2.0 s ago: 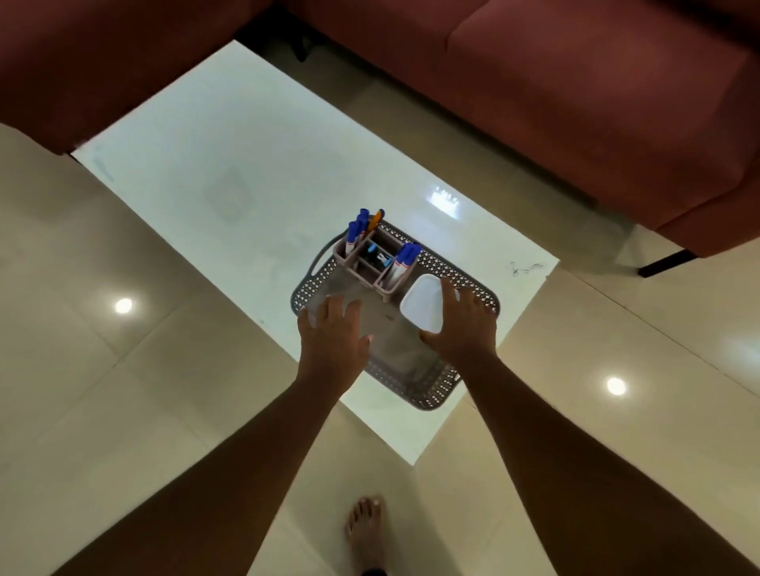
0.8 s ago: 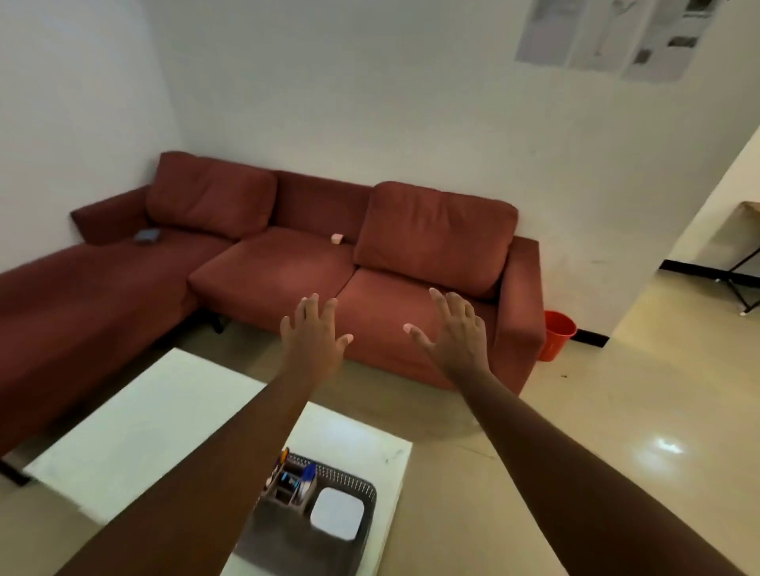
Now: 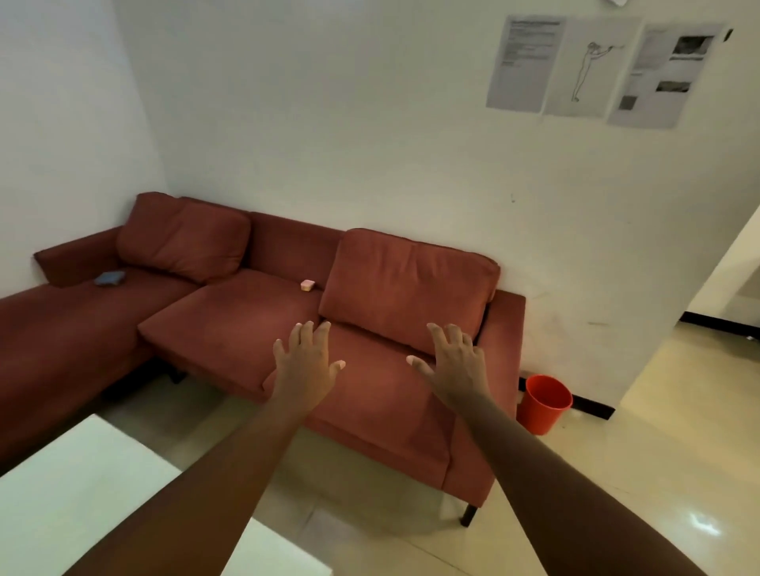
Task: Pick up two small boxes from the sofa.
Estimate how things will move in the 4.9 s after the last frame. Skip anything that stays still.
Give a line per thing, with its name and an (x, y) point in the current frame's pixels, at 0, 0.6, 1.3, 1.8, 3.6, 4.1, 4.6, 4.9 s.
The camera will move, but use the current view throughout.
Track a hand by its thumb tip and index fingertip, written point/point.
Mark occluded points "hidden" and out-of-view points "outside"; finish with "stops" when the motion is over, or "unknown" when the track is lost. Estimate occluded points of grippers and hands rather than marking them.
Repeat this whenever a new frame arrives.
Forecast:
small pink-lidded box: (308, 285) (308, 285) (308, 285) hidden hidden hidden (226, 230) (175, 209)
left hand: (342, 363)/(322, 324) (331, 281)/(318, 258) (275, 241)/(258, 226) (199, 243)/(183, 230) (259, 291)/(259, 288) (258, 281)/(257, 274) (195, 214)/(190, 203) (135, 204)/(126, 195)
right hand: (410, 356)/(433, 326) (382, 272)/(398, 255) (325, 231)/(333, 218) (265, 233)/(273, 221) unknown

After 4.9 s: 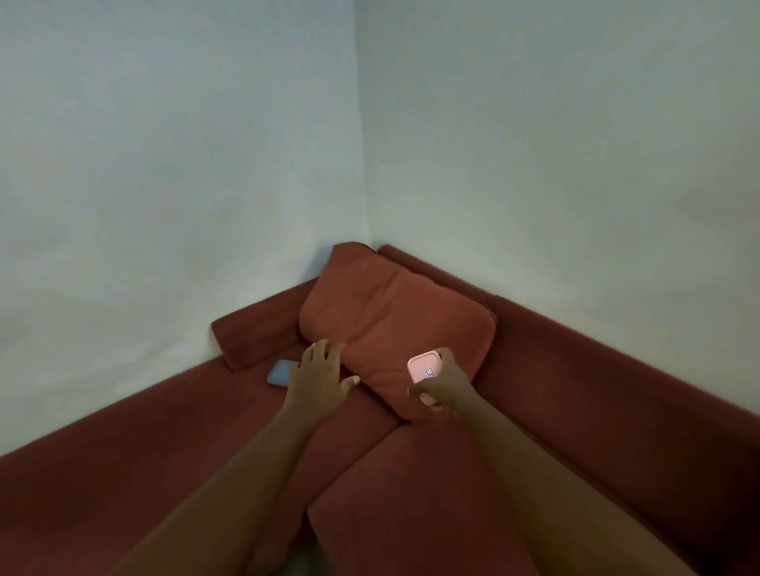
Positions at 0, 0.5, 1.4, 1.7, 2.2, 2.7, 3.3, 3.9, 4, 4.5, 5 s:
small pink-lidded box: (425, 368) (325, 330) (334, 331) (326, 344) (322, 372) (316, 368) (203, 371) outside outside outside outside
square blue-lidded box: (283, 373) (283, 373) (283, 373) (283, 373) (287, 374) (270, 364) (117, 404) outside outside outside hidden
left hand: (356, 376)/(341, 343) (249, 350)/(237, 325) (267, 336)/(259, 328) (278, 348)/(270, 344) (285, 374)/(272, 380) (264, 369)/(262, 374) (112, 413)/(110, 427) outside outside outside unknown
right hand: (408, 395)/(426, 358) (307, 350)/(332, 321) (330, 326)/(340, 321) (321, 339)/(335, 336) (317, 368)/(330, 365) (312, 364)/(320, 363) (195, 368)/(199, 364) outside outside outside outside

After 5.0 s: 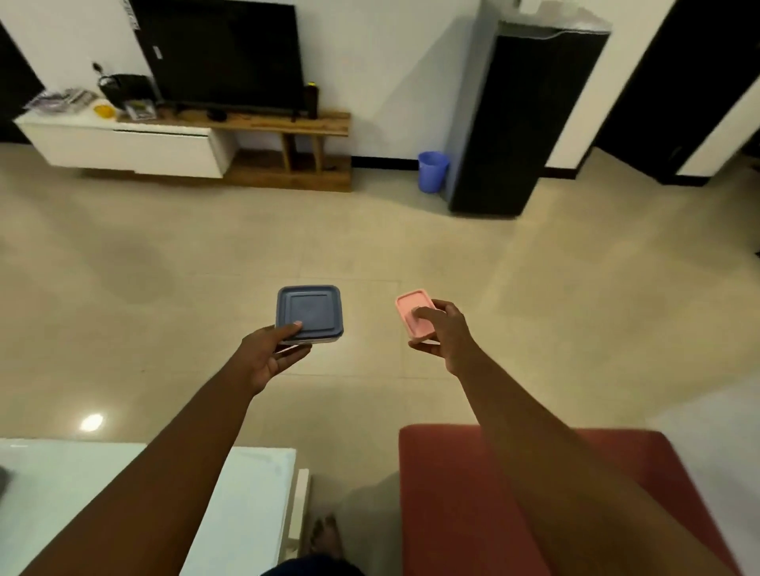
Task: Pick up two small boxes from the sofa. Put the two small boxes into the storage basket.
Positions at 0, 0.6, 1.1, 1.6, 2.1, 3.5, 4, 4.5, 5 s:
small pink-lidded box: (417, 315) (314, 217) (249, 145) (89, 152) outside outside outside outside outside
square blue-lidded box: (310, 312) (216, 236) (158, 182) outside outside outside outside stops
left hand: (303, 327)/(300, 329) (216, 244)/(214, 254) (165, 188)/(163, 201) (11, 223)/(11, 240) outside outside outside outside outside
right hand: (414, 313)/(422, 306) (302, 230)/(314, 216) (242, 152)/(251, 147) (83, 161)/(99, 158) outside outside outside outside outside

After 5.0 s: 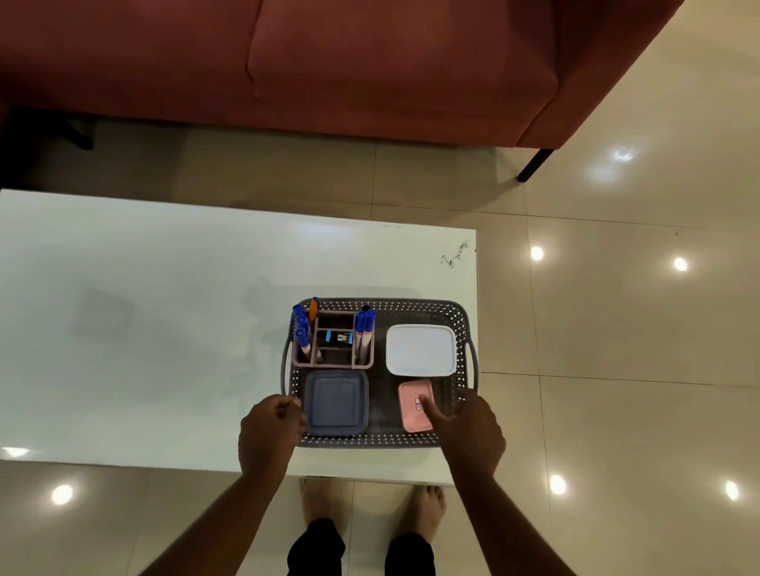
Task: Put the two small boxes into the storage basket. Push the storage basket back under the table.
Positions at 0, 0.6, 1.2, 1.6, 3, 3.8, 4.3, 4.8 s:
gray perforated storage basket: (379, 373) (378, 375) (320, 444) (160, 575) hidden outside (72, 526) (140, 446)
small pink-lidded box: (417, 405) (416, 408) (387, 501) outside hidden outside (84, 569) (155, 474)
square blue-lidded box: (336, 401) (335, 404) (255, 513) outside hidden outside (21, 551) (104, 459)
left hand: (294, 402)/(301, 407) (285, 376)/(287, 368) (156, 496)/(166, 480) outside unknown
right hand: (425, 394)/(454, 401) (472, 385)/(468, 373) (469, 443)/(452, 415) outside unknown

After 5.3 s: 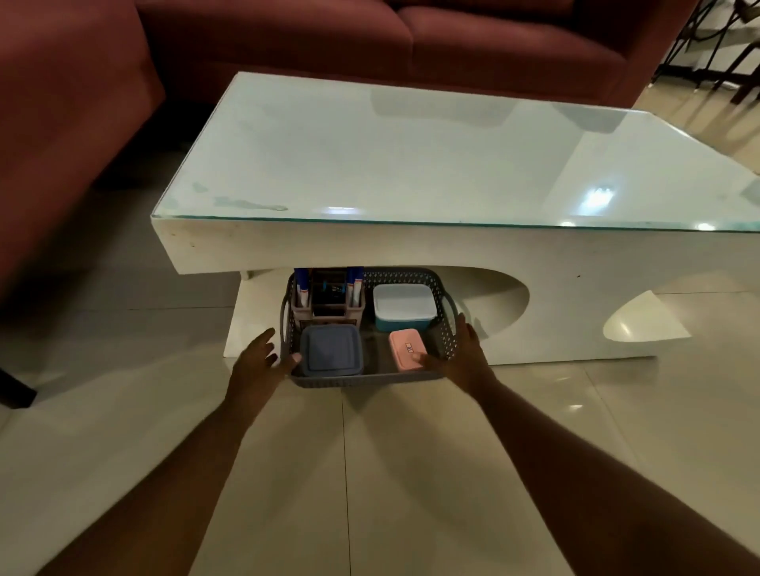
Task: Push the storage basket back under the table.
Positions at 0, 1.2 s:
gray perforated storage basket: (368, 333) (366, 295)
small pink-lidded box: (407, 349) (399, 292)
square blue-lidded box: (331, 350) (332, 292)
left hand: (299, 358)/(276, 333) (343, 369)/(333, 321)
right hand: (413, 357)/(448, 321) (391, 362)/(397, 310)

